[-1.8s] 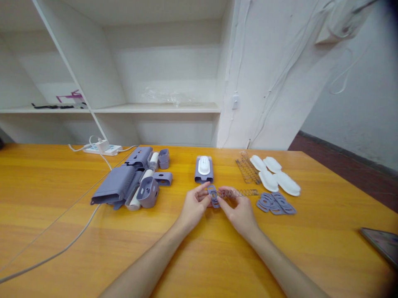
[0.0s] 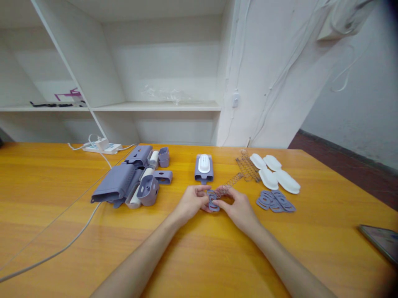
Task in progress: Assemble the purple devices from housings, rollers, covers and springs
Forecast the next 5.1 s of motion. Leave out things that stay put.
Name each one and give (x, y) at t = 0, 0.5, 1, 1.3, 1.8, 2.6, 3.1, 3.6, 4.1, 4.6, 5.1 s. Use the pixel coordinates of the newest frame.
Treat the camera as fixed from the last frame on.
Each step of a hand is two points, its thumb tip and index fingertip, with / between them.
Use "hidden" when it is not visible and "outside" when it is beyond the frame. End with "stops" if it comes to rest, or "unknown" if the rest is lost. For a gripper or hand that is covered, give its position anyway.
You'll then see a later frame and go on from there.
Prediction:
flat purple slotted plate: (213, 201) (213, 204) (214, 199) (214, 196) (213, 195) (212, 194) (211, 193) (214, 189) stops
wire coil spring: (228, 185) (228, 188) (232, 185) (236, 191) (237, 190) (233, 186) (229, 184) (218, 169) (215, 167) (219, 171) (216, 172)
left hand: (216, 199)/(212, 188) (216, 201)/(217, 193) (217, 196)/(212, 185) (218, 194)/(212, 184) (218, 194)/(213, 180) (216, 192)/(211, 181) (218, 197)/(209, 184) (215, 192)/(204, 189) (214, 191)/(207, 180) stops
right hand: (215, 201)/(215, 193) (215, 202)/(214, 195) (216, 200)/(215, 192) (218, 195)/(218, 189) (220, 194)/(222, 186) (230, 183)/(226, 183) (230, 182)/(227, 183) (217, 193)/(217, 189) (221, 189)/(221, 184) stops

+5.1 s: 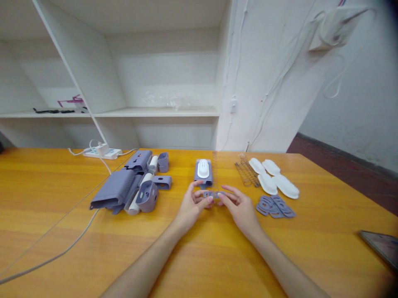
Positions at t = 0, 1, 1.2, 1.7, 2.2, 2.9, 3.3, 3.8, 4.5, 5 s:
flat purple slotted plate: (213, 195) (221, 198) (224, 196) (224, 195) (230, 201) (228, 203) (230, 208) (234, 213) (253, 203) (253, 208)
wire coil spring: (215, 177) (211, 179) (217, 173) (225, 201) (237, 179) (237, 183) (237, 191) (240, 176) (228, 196) (232, 201)
purple end cap: (162, 182) (162, 182) (162, 182) (162, 182) (181, 184) (206, 197) (210, 196) (203, 191) (202, 188) (210, 193)
left hand: (213, 197)/(205, 183) (217, 206)/(209, 189) (198, 193)/(193, 183) (187, 189)/(177, 178) (195, 192)/(194, 187) (207, 208)/(223, 198) (208, 211)/(223, 198) (204, 198)/(201, 187) (197, 185)/(200, 181) (205, 188)/(207, 190)
right hand: (220, 195)/(220, 187) (218, 197)/(219, 189) (223, 193)/(224, 186) (223, 194)/(226, 186) (234, 194)/(228, 183) (229, 188)/(225, 188) (229, 189)/(229, 192) (235, 188)/(233, 181) (224, 197)/(220, 188) (216, 201)/(216, 200)

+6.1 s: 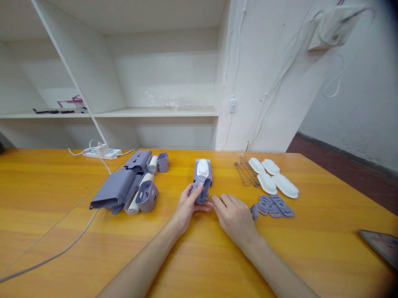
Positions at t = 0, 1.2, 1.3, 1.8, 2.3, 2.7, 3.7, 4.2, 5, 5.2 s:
flat purple slotted plate: (254, 213) (256, 213) (257, 213) (257, 214) (255, 213) (253, 214) (238, 182) (246, 186) (181, 172) (206, 153)
wire coil spring: (228, 204) (229, 204) (229, 204) (232, 206) (232, 207) (232, 207) (221, 186) (227, 192) (198, 183) (219, 166)
purple end cap: (201, 190) (204, 191) (205, 192) (209, 194) (211, 198) (211, 199) (201, 191) (211, 203) (217, 196) (228, 186)
left hand: (202, 186)/(204, 188) (204, 187)/(205, 188) (204, 187)/(206, 189) (207, 189)/(209, 194) (213, 196)/(214, 195) (213, 197)/(213, 196) (201, 188)/(198, 187) (213, 201)/(209, 190) (219, 206)/(213, 200) (213, 204)/(207, 193)
right hand: (214, 204)/(213, 200) (218, 203)/(214, 196) (218, 203)/(214, 196) (218, 202)/(215, 196) (218, 203)/(215, 203) (218, 203)/(214, 203) (236, 185)/(236, 179) (237, 186)/(238, 177) (224, 195)/(220, 192) (234, 187)/(230, 189)

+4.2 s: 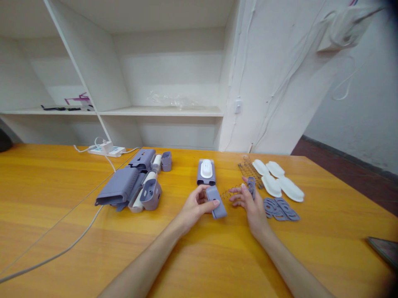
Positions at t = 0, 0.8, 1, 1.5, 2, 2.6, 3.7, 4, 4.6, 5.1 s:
flat purple slotted plate: (251, 187) (186, 171) (211, 152) (207, 160) (208, 175) (210, 174) (217, 172) (216, 180) (217, 175) (224, 174)
wire coil spring: (232, 193) (203, 183) (224, 167) (220, 174) (226, 186) (227, 182) (232, 182) (231, 185) (233, 183) (237, 183)
purple end cap: (216, 203) (222, 196) (233, 187) (233, 189) (249, 195) (248, 194) (253, 196) (252, 195) (254, 195) (257, 193)
purple housing with white cover: (206, 172) (206, 172) (206, 172) (206, 175) (207, 177) (206, 177) (201, 180) (202, 178) (202, 181) (198, 181)
left hand: (218, 201)/(214, 190) (224, 206)/(217, 201) (218, 205)/(211, 193) (213, 201)/(208, 188) (213, 202)/(209, 189) (210, 201)/(206, 192) (206, 196)/(215, 179) (203, 193)/(204, 176) (207, 192)/(197, 171) (208, 193)/(190, 177)
right hand: (242, 187)/(243, 178) (229, 196)/(225, 193) (240, 188)/(235, 190) (243, 187)/(238, 187) (255, 186)/(250, 186) (257, 187)/(252, 184) (262, 189)/(253, 191) (263, 189)/(254, 192) (265, 189)/(256, 191) (268, 189)/(266, 184)

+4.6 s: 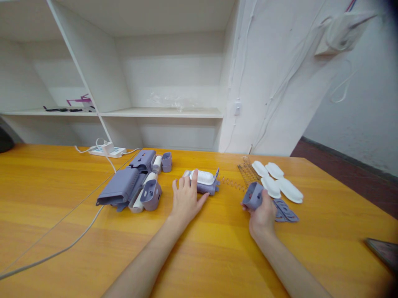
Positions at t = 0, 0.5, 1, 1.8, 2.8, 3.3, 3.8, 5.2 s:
left hand: (206, 193)/(197, 172) (207, 194)/(190, 178) (207, 193)/(188, 177) (208, 193)/(187, 177) (206, 198)/(192, 180) (201, 198)/(194, 175) (198, 194)/(194, 173) (197, 193)/(201, 179)
right hand: (263, 190)/(255, 192) (267, 190)/(265, 185) (262, 188)/(256, 187) (253, 186)/(245, 193) (257, 187)/(250, 191) (263, 187)/(256, 193) (267, 187)/(261, 184) unknown

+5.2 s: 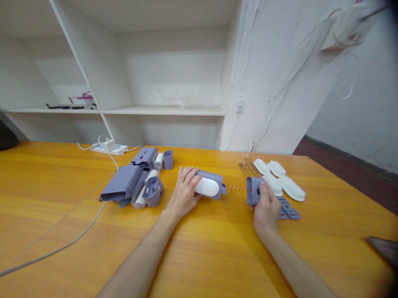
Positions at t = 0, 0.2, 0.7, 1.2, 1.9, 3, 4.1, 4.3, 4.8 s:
purple end cap: hidden (249, 191) (234, 193) (238, 191) (239, 193) stops
purple housing with white cover: (206, 185) (205, 184) (211, 189) (212, 189) (212, 189) (214, 191) (214, 192) (215, 192) (217, 192)
left hand: (199, 190)/(203, 177) (199, 191)/(202, 175) (206, 196)/(209, 179) unknown

